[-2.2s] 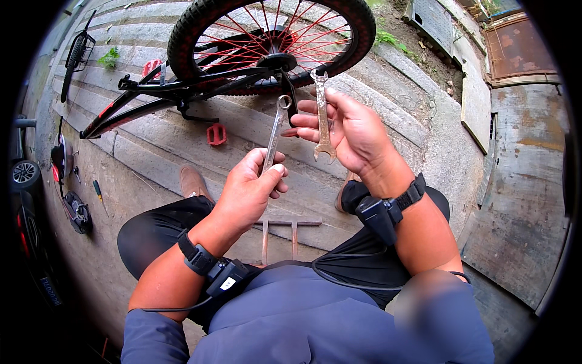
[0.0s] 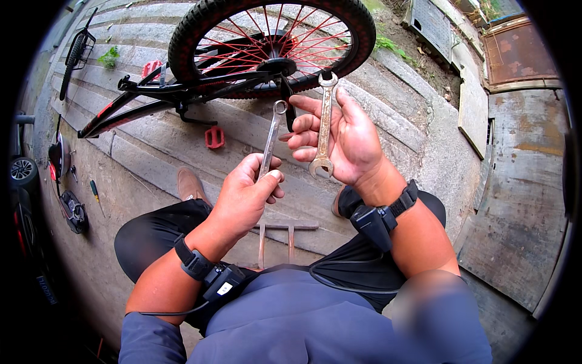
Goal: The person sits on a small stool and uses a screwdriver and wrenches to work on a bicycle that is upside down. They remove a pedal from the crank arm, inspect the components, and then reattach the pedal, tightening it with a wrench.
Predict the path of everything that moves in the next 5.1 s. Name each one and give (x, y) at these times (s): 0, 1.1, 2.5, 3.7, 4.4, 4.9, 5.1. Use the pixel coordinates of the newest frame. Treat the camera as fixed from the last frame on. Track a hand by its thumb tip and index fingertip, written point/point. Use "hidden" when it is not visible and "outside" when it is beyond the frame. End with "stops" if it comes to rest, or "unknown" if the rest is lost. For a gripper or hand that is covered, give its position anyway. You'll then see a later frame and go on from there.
silver combination wrench: hidden (272, 142) (279, 154) (269, 135) (238, 110) (243, 104) (244, 105)
rusty double open-end wrench: (325, 126) (321, 127) (304, 140) (327, 129) (320, 131) (355, 135) (356, 135)
right hand: (342, 90)/(293, 101) (331, 91)/(294, 108) (288, 124)/(286, 135) (305, 119)/(308, 124) (305, 138)/(297, 147) (339, 129)/(322, 139) (339, 128)/(323, 138)

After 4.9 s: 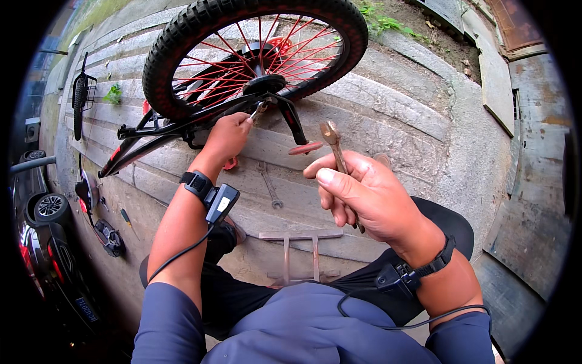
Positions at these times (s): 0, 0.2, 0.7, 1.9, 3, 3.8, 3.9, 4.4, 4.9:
silver combination wrench: (252, 117) (253, 118) (263, 118) (284, 149) (284, 149) hidden hidden hidden hidden
rusty double open-end wrench: (342, 171) (343, 170) (331, 170) (253, 210) hidden hidden hidden hidden hidden
left hand: (250, 120)/(251, 122) (252, 120)/(253, 120) (260, 124)/(256, 118) (185, 274)/(181, 271) (177, 352)/(181, 348) outside/(157, 361) outside/(157, 361) outside outside
right hand: (319, 170)/(308, 175) (320, 168)/(309, 173) (311, 165)/(301, 167) (261, 171)/(267, 149) (79, 343)/(77, 334) unknown

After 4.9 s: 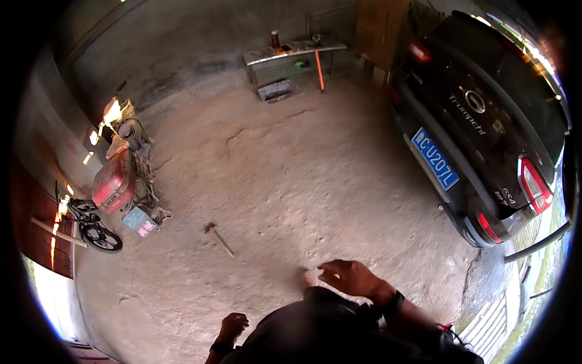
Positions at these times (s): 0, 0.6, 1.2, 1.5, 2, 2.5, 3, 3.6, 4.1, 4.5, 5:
left hand: (244, 318)/(246, 319) (209, 237)/(211, 240) (197, 149)/(198, 153) (194, 131)/(194, 135) (201, 95)/(202, 98) (220, 79)/(220, 81) (234, 67)/(234, 70) (235, 64)/(234, 66) (225, 71)/(224, 73) (229, 74)/(228, 76) (229, 73)/(229, 74)
right hand: (324, 279)/(322, 268) (251, 153)/(254, 152) (238, 88)/(240, 89) (235, 72)/(237, 74) (235, 60)/(237, 63) (251, 49)/(254, 53) (262, 44)/(264, 48) (266, 45)/(268, 47) (299, 54)/(303, 55) (307, 56)/(311, 56) (306, 57)/(308, 58)

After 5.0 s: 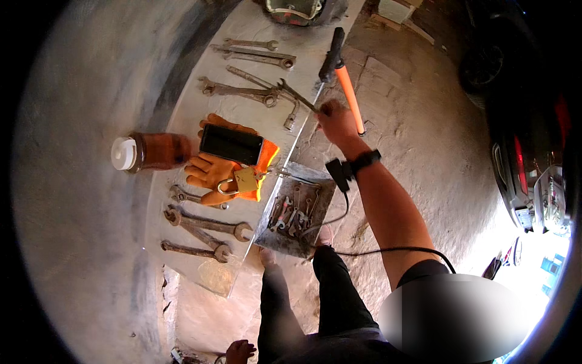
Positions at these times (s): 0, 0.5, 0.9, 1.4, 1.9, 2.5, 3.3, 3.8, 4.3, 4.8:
tarnished steel wrench: (299, 97) (385, 270) outside outside outside outside (472, 317) (472, 334) (475, 332) (474, 345)
left hand: (247, 346)/(248, 343) (293, 290)/(298, 274) (392, 359)/(401, 332) outside outside (422, 362)/(417, 362) (469, 311)/(464, 311) (471, 328)/(467, 328) (475, 328)/(471, 327) (473, 341)/(472, 339)
right hand: (316, 115)/(322, 112) (383, 280)/(382, 271) (396, 352)/(396, 340) outside outside outside outside outside outside outside

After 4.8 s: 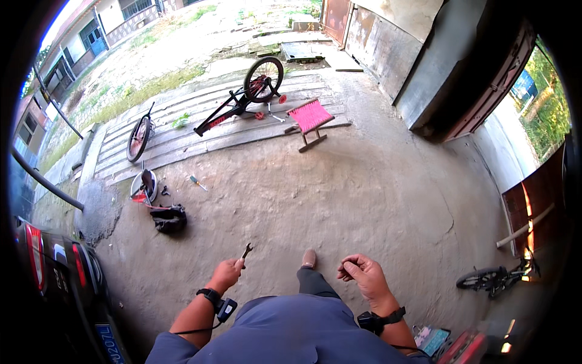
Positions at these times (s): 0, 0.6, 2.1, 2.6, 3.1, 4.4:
tarnished steel wrench: (245, 256) (251, 186) (258, 80) (264, 79) (272, 88) (283, 93)
left hand: (241, 262)/(241, 270) (255, 189)/(253, 194) (256, 79)/(255, 83) (263, 78)/(262, 82) (271, 88)/(271, 91) (283, 94)/(281, 95)
right hand: (348, 261)/(343, 261) (352, 122)/(349, 124) (289, 44)/(290, 47) (285, 55)/(284, 56) (277, 67)/(275, 60) (285, 59)/(284, 54)

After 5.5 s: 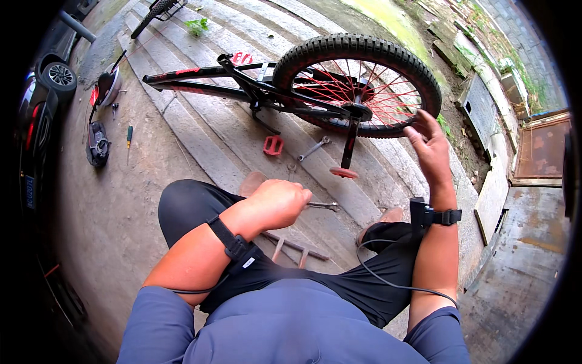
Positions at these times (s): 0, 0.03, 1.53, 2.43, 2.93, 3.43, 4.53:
tarnished steel wrench: (314, 205) (316, 202) (318, 201) (322, 188) (321, 194) (344, 188) (344, 188)
left hand: (302, 208)/(298, 203) (303, 207)/(299, 202) (304, 208)/(305, 195) (307, 210)/(308, 194) (306, 211)/(307, 194) (311, 183)/(309, 169) (208, 64)/(217, 68)
right hand: (409, 130)/(419, 113) (403, 133)/(413, 116) (341, 209)/(339, 205) (342, 198)/(336, 194) (340, 198)/(331, 196) (355, 157)/(354, 139) (412, 90)/(424, 66)

